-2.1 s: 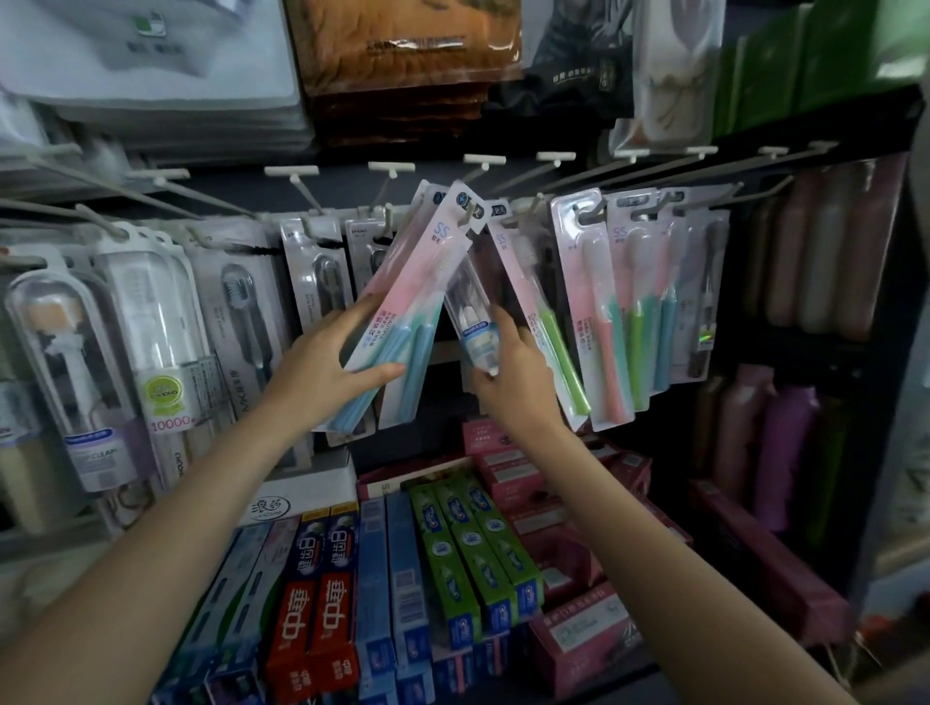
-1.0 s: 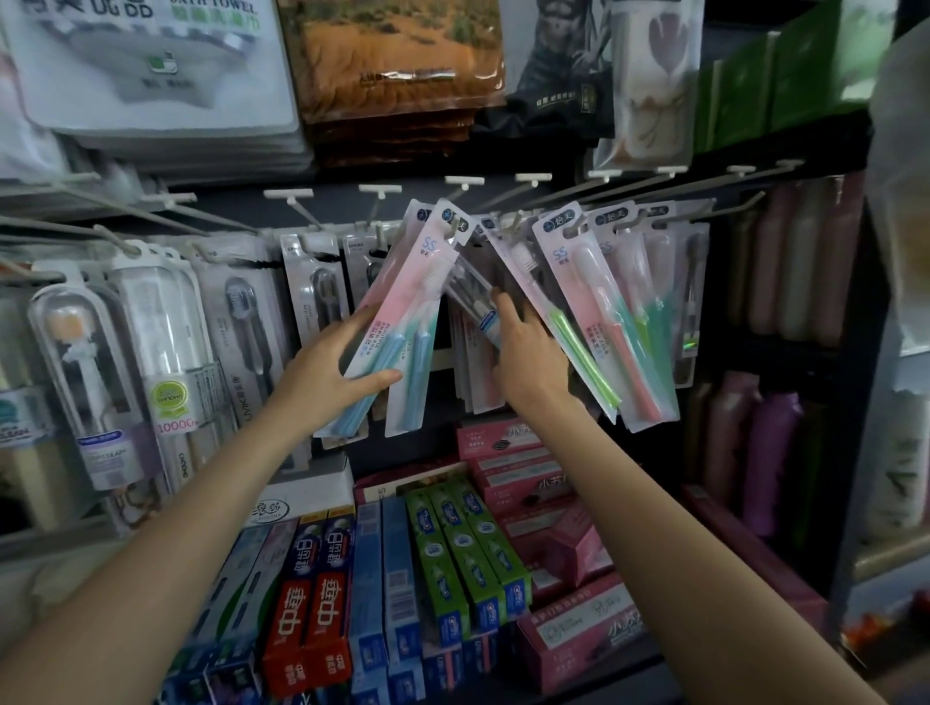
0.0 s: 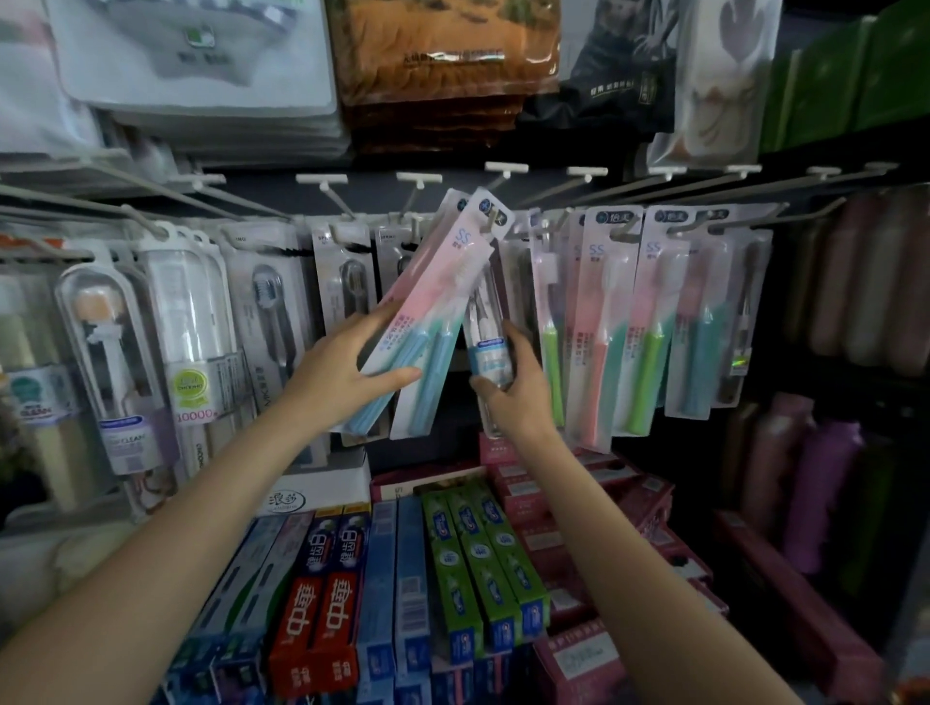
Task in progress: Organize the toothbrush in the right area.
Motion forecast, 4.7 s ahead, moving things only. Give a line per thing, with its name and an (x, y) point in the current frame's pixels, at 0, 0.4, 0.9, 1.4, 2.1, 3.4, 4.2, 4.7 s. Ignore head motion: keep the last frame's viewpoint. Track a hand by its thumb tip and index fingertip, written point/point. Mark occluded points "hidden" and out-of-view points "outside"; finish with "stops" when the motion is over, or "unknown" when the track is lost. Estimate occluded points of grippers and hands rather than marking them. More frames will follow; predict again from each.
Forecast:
bunch of blue toothbrush packs: (429, 313) (430, 316) (434, 313) (448, 318) (454, 319) (432, 317) (456, 313) (462, 313)
clear toothbrush case with blue label: (487, 334) (499, 315) (493, 307) (509, 320) (505, 323) (476, 349) (483, 343) (480, 343)
left hand: (426, 371)/(404, 295) (433, 374)/(411, 295) (427, 371)/(407, 290) (422, 371)/(409, 302) (437, 378)/(416, 311) (441, 373)/(423, 298) (436, 370)/(423, 317) (438, 371)/(434, 325)
right hand: (475, 379)/(500, 322) (525, 365)/(518, 292) (512, 363)/(517, 294) (514, 376)/(528, 307) (505, 376)/(515, 316) (459, 368)/(486, 321) (465, 376)/(475, 327) (461, 373)/(480, 319)

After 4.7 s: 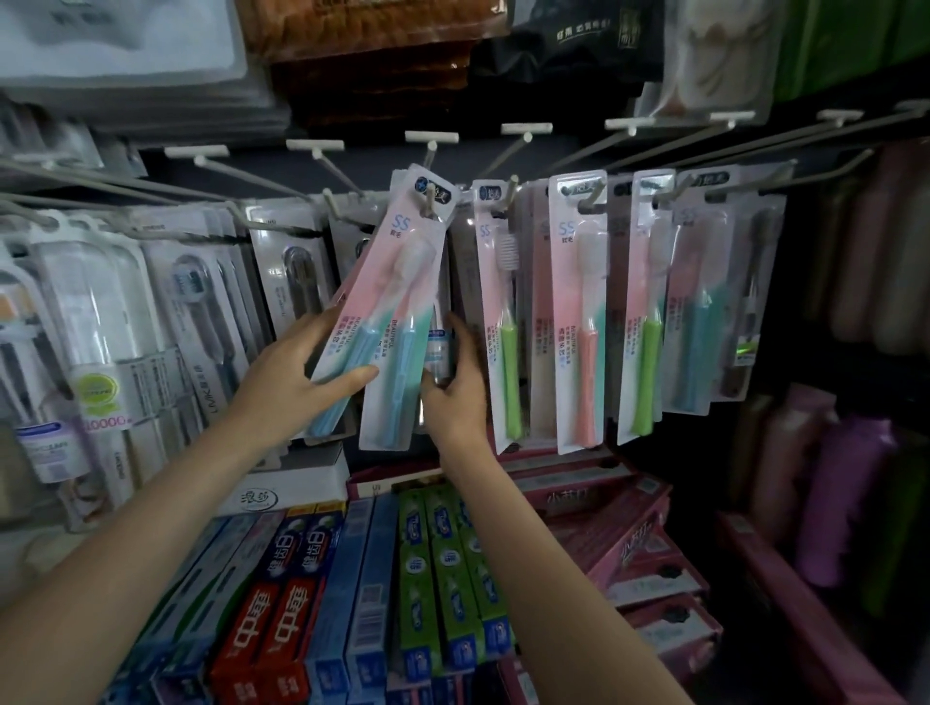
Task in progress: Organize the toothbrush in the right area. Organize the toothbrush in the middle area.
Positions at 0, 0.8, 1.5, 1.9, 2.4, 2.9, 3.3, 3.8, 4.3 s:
bunch of blue toothbrush packs: (382, 305) (390, 309) (412, 332) (412, 332) (412, 332) (412, 332) (412, 332) (412, 332) (402, 314)
clear toothbrush case with blue label: (439, 334) (450, 371) (439, 429) (216, 400) (29, 407) (8, 419) outside stops
left hand: (380, 369)/(376, 317) (397, 372)/(382, 316) (394, 411)/(387, 343) outside/(19, 348) outside outside outside (339, 364)/(344, 328) (376, 342)/(374, 332)
right hand: (423, 367)/(445, 307) (430, 415)/(461, 358) (454, 536)/(448, 461) (212, 495)/(226, 355) (7, 482)/(41, 328) outside/(35, 347) (217, 407)/(222, 381) (475, 374)/(487, 350) (465, 401)/(478, 370)

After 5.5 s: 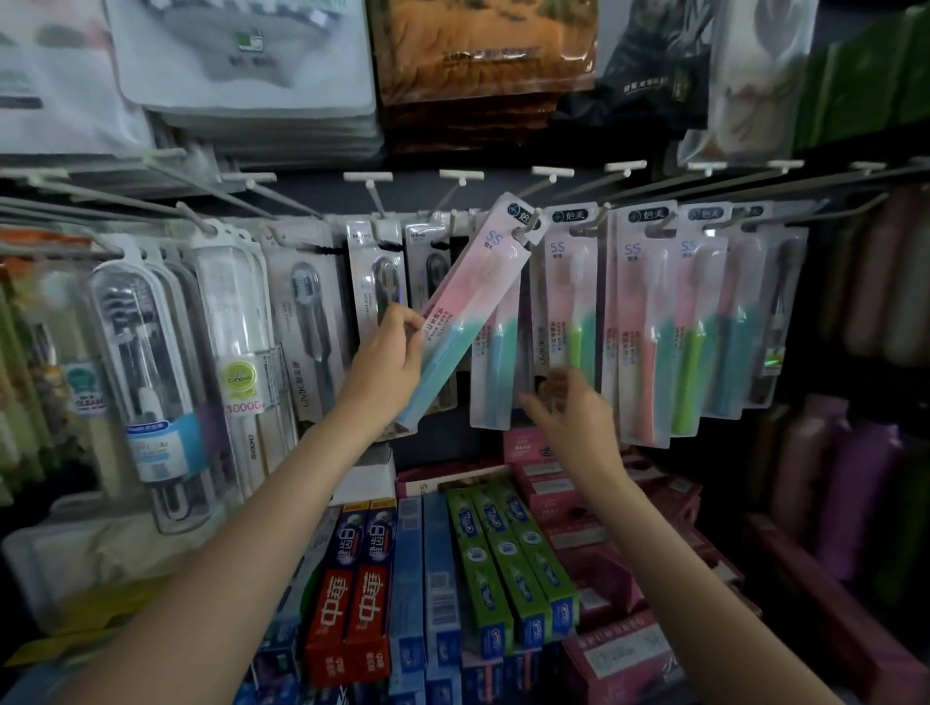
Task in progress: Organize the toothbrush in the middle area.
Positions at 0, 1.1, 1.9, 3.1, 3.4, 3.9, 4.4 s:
bunch of blue toothbrush packs: (465, 313) (467, 322) (451, 317) (526, 328) (521, 318) stops
white pack with grey toothbrush: hidden hidden (512, 339) (675, 384) (692, 369) (712, 374) (430, 383)
left hand: (423, 325)/(419, 320) (456, 358)/(442, 319) (443, 351)/(429, 311) (502, 364)/(490, 337) (499, 375)/(482, 348) (482, 365)/(475, 346) (321, 360)/(322, 332)
right hand: (518, 392)/(545, 370) (493, 389)/(496, 359) (522, 377)/(542, 306) (700, 386)/(662, 326) (728, 374)/(685, 314) (769, 402)/(733, 320) (488, 424)/(473, 364)

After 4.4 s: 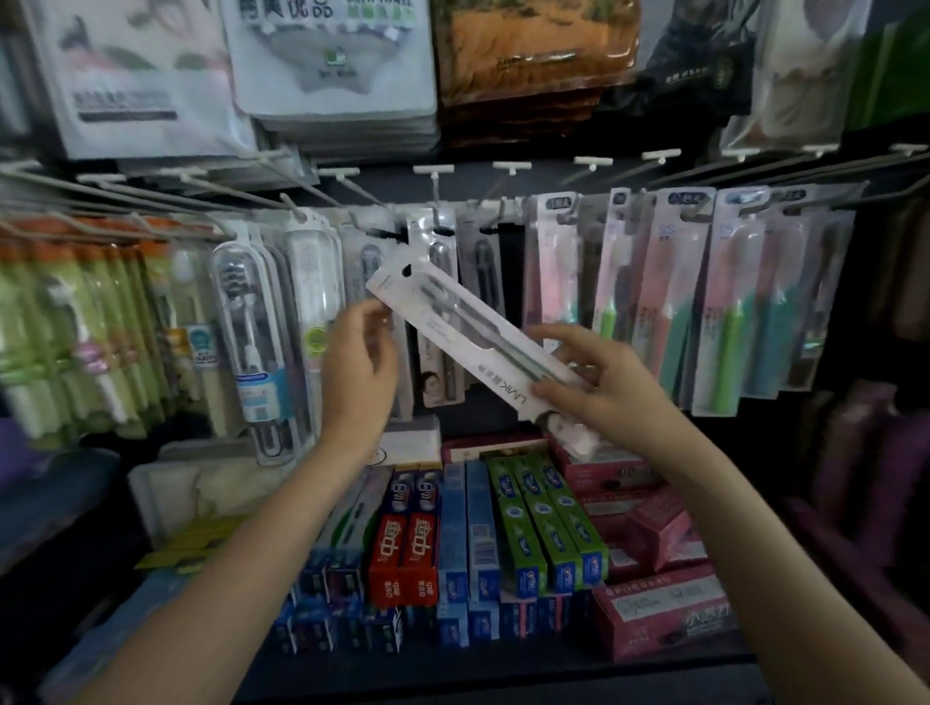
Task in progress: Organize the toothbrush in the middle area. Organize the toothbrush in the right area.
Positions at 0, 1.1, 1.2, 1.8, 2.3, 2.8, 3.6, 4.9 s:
bunch of blue toothbrush packs: (557, 269) (557, 269) (557, 269) (557, 269) (557, 269) (565, 298) (561, 301) (576, 277)
white pack with grey toothbrush: (480, 346) (517, 324) (514, 303) (498, 310) (495, 277) stops
pink pack with blue toothbrush: (780, 298) (780, 298) (780, 298) (780, 298) (780, 298) (780, 298) (780, 298) (840, 298)
left hand: (386, 327)/(387, 304) (428, 323)/(441, 287) (437, 319)/(449, 282) (460, 322)/(459, 281) (503, 327)/(499, 288) (548, 288)/(534, 282) (552, 274)/(538, 298) (687, 312)/(699, 272)
right hand: (529, 383)/(517, 331) (553, 374)/(546, 315) (546, 354)/(544, 296) (507, 334)/(523, 300) (588, 333)/(599, 310) (646, 315)/(641, 282) (675, 297)/(670, 268) (827, 320)/(827, 274)

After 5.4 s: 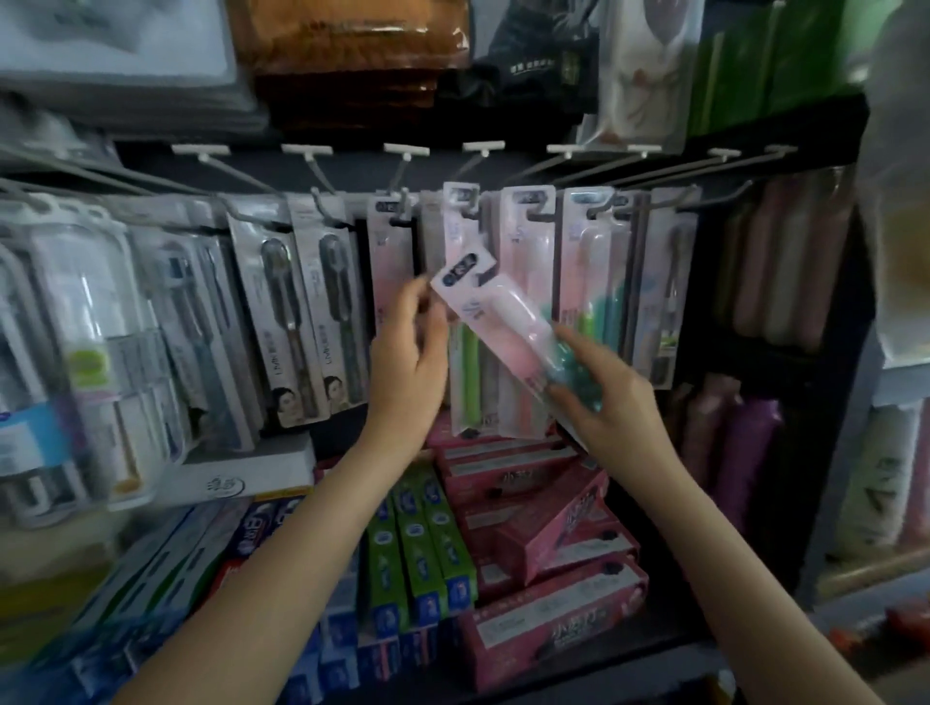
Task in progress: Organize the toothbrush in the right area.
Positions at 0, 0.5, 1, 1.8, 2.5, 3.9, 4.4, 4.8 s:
pink pack with blue toothbrush: (520, 337) (389, 328) (385, 308) (364, 290) stops
pink pack with green toothbrush: (465, 334) (465, 334) (465, 334) (455, 308) (638, 342) (551, 254) stops
white pack with grey toothbrush: hidden (430, 290) (430, 290) (430, 290) (430, 290) (448, 294) (471, 346) (507, 349)
left hand: (442, 300)/(447, 273) (375, 267)/(344, 220) (381, 249)/(361, 197) (450, 305)/(445, 303) (531, 301)/(500, 278) (407, 359)/(413, 319) (404, 371)/(401, 324) (383, 360)/(383, 325)
right hand: (544, 385)/(548, 321) (480, 331)/(480, 309) (535, 321)/(526, 317) (495, 322)/(508, 272) (630, 302)/(617, 280) (461, 360)/(488, 306) (512, 368)/(501, 327) (545, 372)/(561, 333)

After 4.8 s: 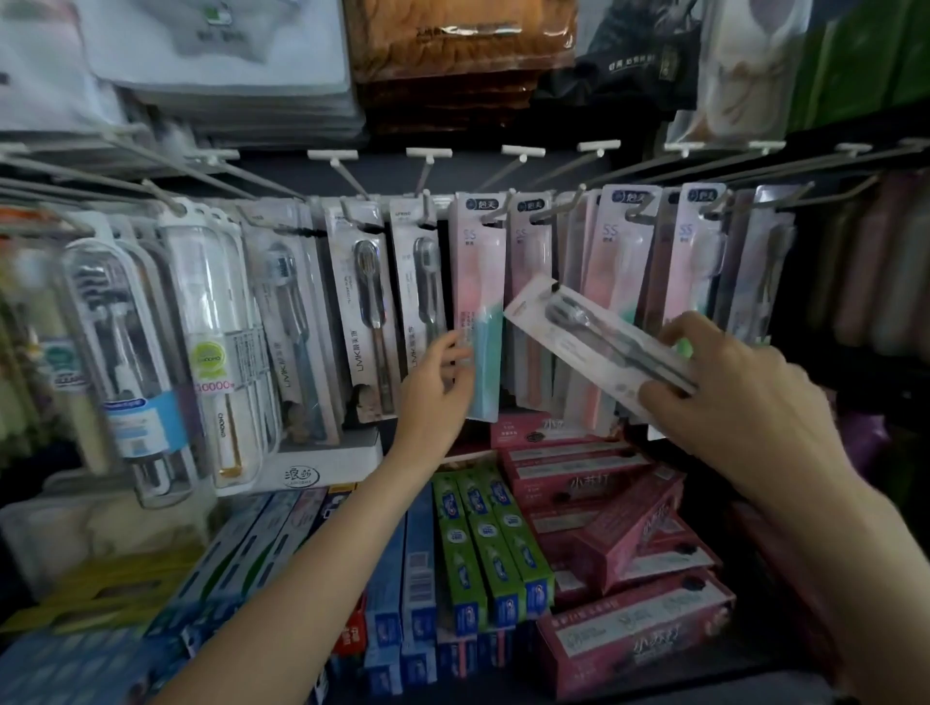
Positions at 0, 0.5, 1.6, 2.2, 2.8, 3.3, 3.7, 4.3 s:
white pack with grey toothbrush: (610, 353) (434, 288) (416, 284) stops
pink pack with pink toothbrush: (532, 276) (532, 276) (532, 291) (584, 293) (567, 308) (619, 313) (639, 314) (619, 353)
left hand: (466, 360)/(466, 325) (421, 293)/(401, 266) (480, 376)/(498, 324) (467, 370)/(476, 337) (460, 373)/(471, 336) (459, 373)/(474, 342) (458, 366)/(475, 355) (432, 366)/(444, 374)
right hand: (650, 378)/(665, 338) (476, 328)/(477, 282) (518, 345)/(548, 317) (602, 299)/(599, 273) (575, 332)/(573, 263) (615, 325)/(651, 279) (666, 331)/(660, 265) (669, 380)/(634, 317)

